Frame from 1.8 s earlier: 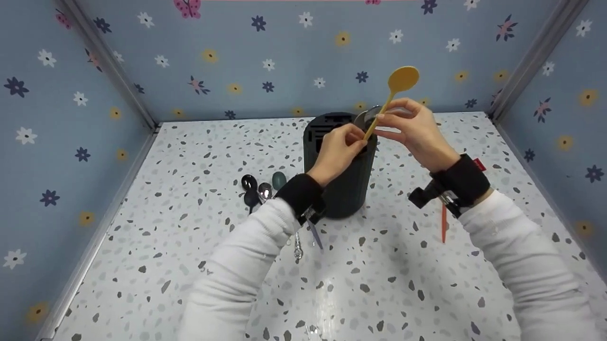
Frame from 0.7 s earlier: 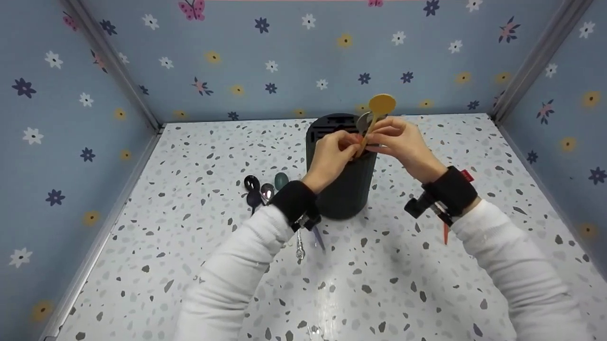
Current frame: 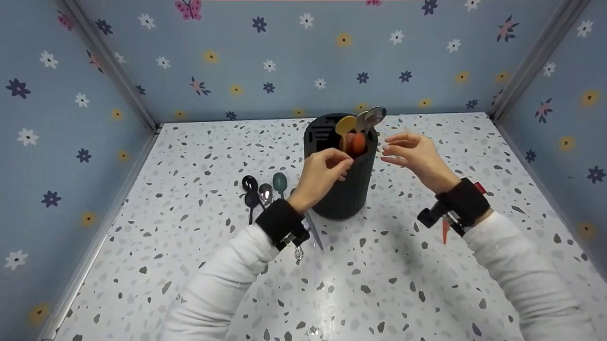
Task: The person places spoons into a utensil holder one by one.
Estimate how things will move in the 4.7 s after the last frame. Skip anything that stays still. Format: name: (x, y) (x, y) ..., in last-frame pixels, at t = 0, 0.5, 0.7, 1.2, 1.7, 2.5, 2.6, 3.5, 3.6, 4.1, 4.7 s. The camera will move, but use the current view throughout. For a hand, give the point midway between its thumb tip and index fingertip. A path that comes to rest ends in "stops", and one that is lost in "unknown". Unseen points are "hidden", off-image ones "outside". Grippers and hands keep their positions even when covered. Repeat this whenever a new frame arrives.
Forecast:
orange plastic spoon: (445, 225) (445, 225) (445, 225) (445, 225) (444, 207) (427, 207) (422, 207) (393, 213) (391, 214) (380, 217) (375, 217)
left hand: (345, 158) (342, 181) (341, 188) (339, 202) (341, 211) (347, 220) (348, 220) (357, 226) (358, 226) (360, 230) (362, 235)
right hand: (379, 140) (402, 155) (412, 160) (435, 176) (441, 195) (419, 200) (415, 200) (387, 206) (384, 207) (374, 211) (370, 211)

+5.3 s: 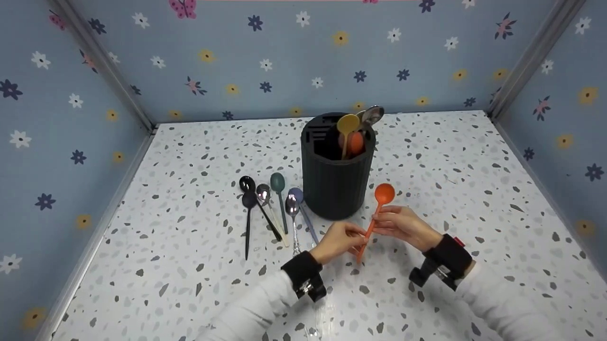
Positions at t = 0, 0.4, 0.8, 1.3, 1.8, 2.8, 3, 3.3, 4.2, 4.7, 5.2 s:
orange plastic spoon: (373, 222) (374, 221) (375, 214) (379, 202) (381, 186) (388, 147) (386, 140) (385, 126) (378, 125) (373, 131) (368, 142)
left hand: (360, 235) (361, 233) (361, 227) (362, 217) (365, 202) (367, 165) (365, 156) (364, 142) (359, 137) (357, 139) (344, 146)
right hand: (369, 210) (370, 209) (371, 201) (375, 189) (383, 174) (386, 133) (387, 125) (387, 113) (379, 114) (372, 124) (377, 141)

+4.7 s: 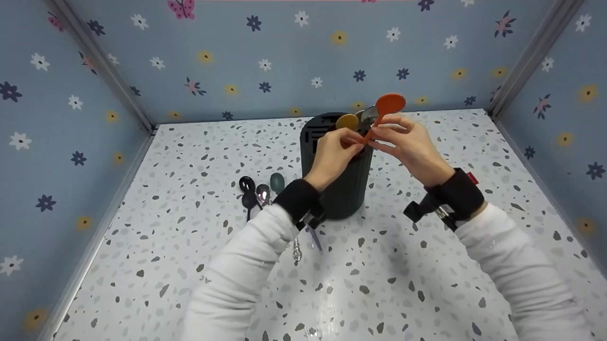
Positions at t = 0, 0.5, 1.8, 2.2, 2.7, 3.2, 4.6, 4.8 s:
lavender plastic spoon: (315, 238) (315, 238) (315, 238) (315, 238) (315, 238) (315, 238) (306, 219) (305, 218)
left hand: (356, 139) (343, 146) (298, 183) (291, 195) (296, 204) stops
right hand: (371, 123) (376, 141) (378, 185) (376, 193) (373, 203) (373, 208) (369, 216) (369, 216)

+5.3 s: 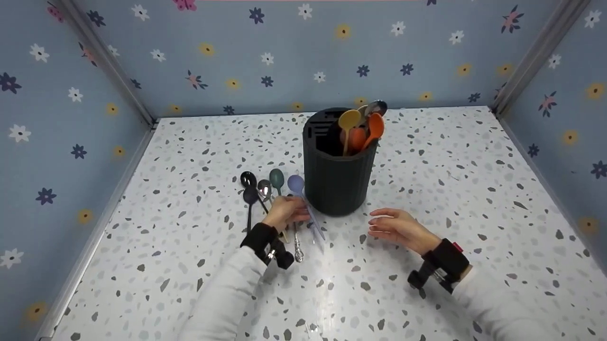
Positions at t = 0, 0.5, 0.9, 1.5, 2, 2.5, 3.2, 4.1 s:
lavender plastic spoon: (308, 207) (311, 210) (311, 210) (313, 209) (314, 205) (314, 197) (315, 169) (315, 126)
left hand: (300, 199) (303, 201) (304, 202) (307, 203) (307, 198) (307, 190) (309, 161) (309, 118)
right hand: (364, 214) (344, 223) (331, 228) (323, 230) (322, 227) (322, 220) (324, 196) (325, 159)

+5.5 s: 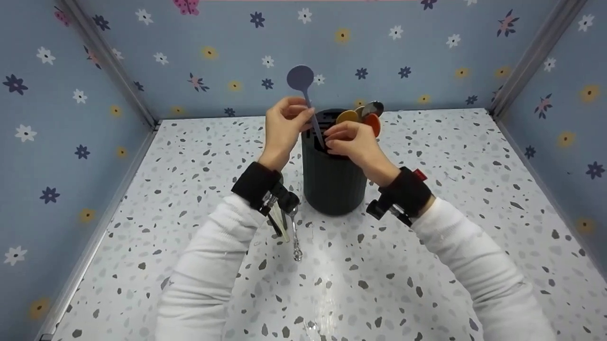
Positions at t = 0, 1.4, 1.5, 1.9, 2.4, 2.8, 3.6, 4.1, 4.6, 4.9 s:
lavender plastic spoon: (311, 112) (327, 146) stops
silver spoon with ornate handle: (294, 228) (294, 228) (294, 228) (294, 228) (294, 228) (294, 228) (294, 227) (293, 225) (295, 222) (300, 217)
left hand: (305, 101) (286, 140) (285, 146) (284, 167) (283, 195) (284, 206) (286, 214) (287, 215) (288, 211) (294, 207)
right hand: (321, 135) (315, 179) (314, 182) (316, 192) (320, 205) (324, 212) (325, 219) (326, 222) (323, 225) (322, 226)

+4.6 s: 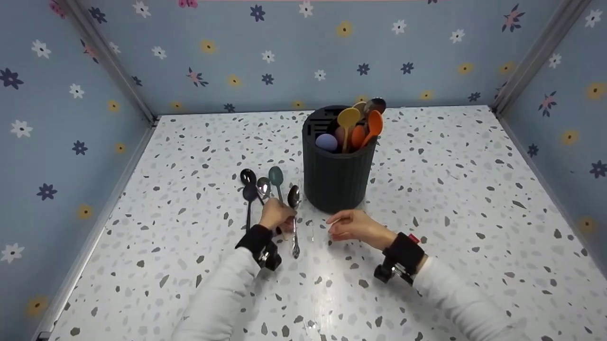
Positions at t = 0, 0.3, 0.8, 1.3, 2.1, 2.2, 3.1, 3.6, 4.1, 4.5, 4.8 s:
silver spoon with ornate handle: (295, 221) (300, 216) (308, 215) (313, 210) (316, 199) (317, 195) (324, 171) (327, 156) (329, 134) (326, 117) (326, 117)
left hand: (288, 209) (294, 204) (299, 203) (304, 200) (308, 187) (309, 184) (317, 159) (321, 142) (322, 120) (319, 105) (319, 101)
right hand: (323, 223) (322, 225) (318, 224) (316, 225) (318, 216) (319, 213) (323, 191) (326, 176) (329, 154) (325, 137) (324, 130)

